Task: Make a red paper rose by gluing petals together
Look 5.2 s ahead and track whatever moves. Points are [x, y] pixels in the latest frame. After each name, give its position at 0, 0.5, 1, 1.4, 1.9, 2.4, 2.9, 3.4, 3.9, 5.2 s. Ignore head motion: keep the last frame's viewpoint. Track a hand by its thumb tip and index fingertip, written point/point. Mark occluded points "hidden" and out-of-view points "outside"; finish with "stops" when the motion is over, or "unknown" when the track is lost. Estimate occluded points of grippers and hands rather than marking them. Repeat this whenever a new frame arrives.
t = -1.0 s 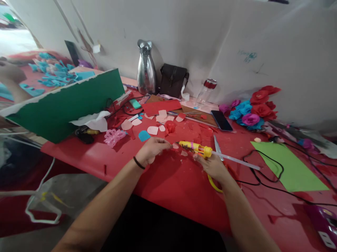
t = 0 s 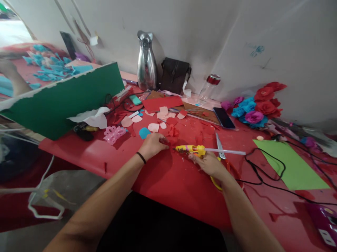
yellow hot glue gun: [193, 149] [194, 147] [202, 145] [209, 139] [229, 146] [242, 147] stops
red paper rose in progress: [172, 131] [173, 133] [171, 127] [171, 116] [215, 107] [217, 121] [205, 122] [205, 111] [211, 116] [208, 127]
red paper petal: [172, 148] [173, 147] [172, 146] [181, 143] [194, 139] [211, 133] [214, 131] [225, 125] stops
left hand: [167, 147]/[168, 145] [167, 147]/[168, 145] [166, 142]/[165, 143] [167, 131]/[164, 132] [202, 122]/[201, 116] [201, 136]/[203, 124] [197, 144]/[197, 125] [199, 122]/[197, 124] [203, 128]/[201, 128] [197, 133]/[199, 133]
right hand: [188, 153]/[187, 157] [188, 152]/[188, 152] [201, 151]/[205, 150] [214, 147]/[213, 142] [235, 147]/[235, 142] [201, 137]/[199, 134] [216, 126]/[214, 127] [233, 125]/[232, 127] [229, 125]/[230, 128] [227, 125]/[225, 126]

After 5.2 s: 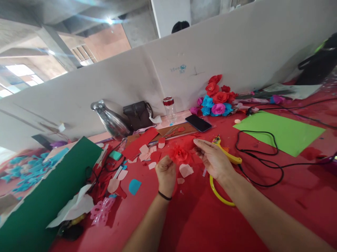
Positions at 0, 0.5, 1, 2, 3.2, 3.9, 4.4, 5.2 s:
red paper rose in progress: [179, 153] [171, 148] [175, 149] [177, 149] [178, 152] [177, 152] [173, 150] [174, 147]
left hand: [178, 160]/[179, 160] [182, 157]/[181, 156] [184, 158]/[183, 157] [184, 159]/[185, 159] [180, 163]/[183, 159] [185, 163]/[188, 160] [182, 158]/[183, 159] [184, 159]/[184, 161]
right hand: [193, 141]/[195, 141] [192, 142]/[193, 142] [189, 146]/[189, 144] [187, 147]/[184, 146] [178, 157]/[178, 156] [180, 158]/[178, 156] [182, 158]/[179, 147] [180, 156]/[180, 154]

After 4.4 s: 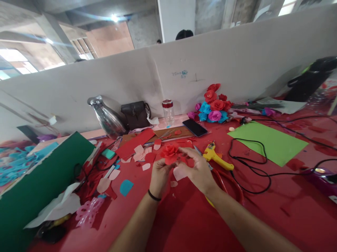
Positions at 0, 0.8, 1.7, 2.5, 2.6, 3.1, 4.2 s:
red paper rose in progress: [169, 153] [171, 150] [173, 152] [173, 151] [173, 150] [176, 155] [176, 153]
left hand: [177, 161]/[178, 162] [180, 162]/[179, 164] [169, 158]/[169, 158] [170, 160]/[172, 160] [171, 158]/[171, 158] [175, 162]/[177, 163] [175, 162]/[178, 163]
right hand: [178, 161]/[176, 149] [176, 159]/[176, 157] [175, 161]/[175, 163] stops

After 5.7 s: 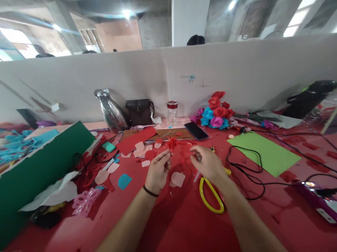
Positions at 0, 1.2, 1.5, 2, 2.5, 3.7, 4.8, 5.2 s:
yellow hot glue gun: [220, 165] [186, 157] [186, 157] [187, 155] [186, 156] [182, 159] [205, 157] [201, 160]
red paper rose in progress: [172, 144] [166, 143] [170, 142] [171, 142] [171, 142] [169, 141] [165, 142] [175, 143]
left hand: [172, 155]/[171, 152] [164, 154]/[163, 150] [167, 155]/[167, 151] [169, 155]/[168, 152] [169, 155]/[168, 152] [167, 155]/[167, 150] [167, 155]/[165, 152] [173, 155]/[171, 152]
right hand: [193, 158]/[190, 154] [180, 163]/[184, 165] [178, 162]/[185, 164] [179, 160]/[186, 163] [179, 160]/[187, 164] [177, 162]/[187, 166] [205, 159]/[210, 159] [192, 156]/[188, 152]

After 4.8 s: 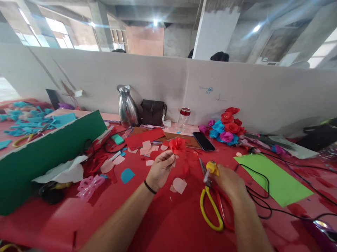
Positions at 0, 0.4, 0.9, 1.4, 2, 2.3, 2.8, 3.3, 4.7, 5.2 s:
yellow hot glue gun: [212, 169] [224, 172] stops
red paper rose in progress: [177, 146] [185, 149] [194, 156] [194, 154] [190, 154] [188, 153] [194, 153] [186, 159] [182, 153] [184, 158]
left hand: [177, 158]/[174, 154] [182, 160]/[180, 157] [185, 164]/[186, 159] [186, 163]/[185, 159] [186, 164]/[181, 160] [186, 165]/[180, 160] [188, 165]/[187, 160] [188, 166]/[187, 163] [185, 162]/[183, 165] [191, 167]/[187, 165]
right hand: [210, 171]/[215, 173] [201, 164]/[198, 160] [196, 164]/[192, 161] [192, 165]/[195, 162] [203, 171]/[202, 172] [189, 164]/[187, 163] [191, 163]/[189, 164] [188, 167]/[184, 168] [194, 162]/[192, 167] [189, 165]/[190, 162]

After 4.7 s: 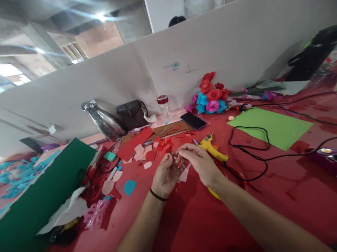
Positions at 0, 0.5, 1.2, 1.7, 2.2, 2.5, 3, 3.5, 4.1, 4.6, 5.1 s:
red paper rose in progress: [166, 146] [169, 150] [179, 159] [171, 146] [172, 147] [174, 146] [175, 146] [177, 145] [167, 150] [161, 150] [140, 140]
left hand: [173, 153]/[174, 156] [178, 157]/[177, 155] [181, 161]/[182, 163] [172, 153]/[174, 153] [173, 156]/[177, 158] [173, 156]/[177, 156] [174, 156]/[177, 156] [174, 157]/[178, 156] [169, 156]/[171, 155] [166, 156]/[167, 152] [147, 150]/[148, 150]
right hand: [179, 151]/[178, 157] [175, 156]/[177, 151] [183, 146]/[185, 151] [175, 155]/[178, 152] [177, 154]/[180, 150] [180, 151]/[179, 149] [180, 152]/[179, 151] [178, 153]/[179, 152] [186, 154]/[188, 156] [194, 140]/[197, 144] [198, 138]/[198, 140]

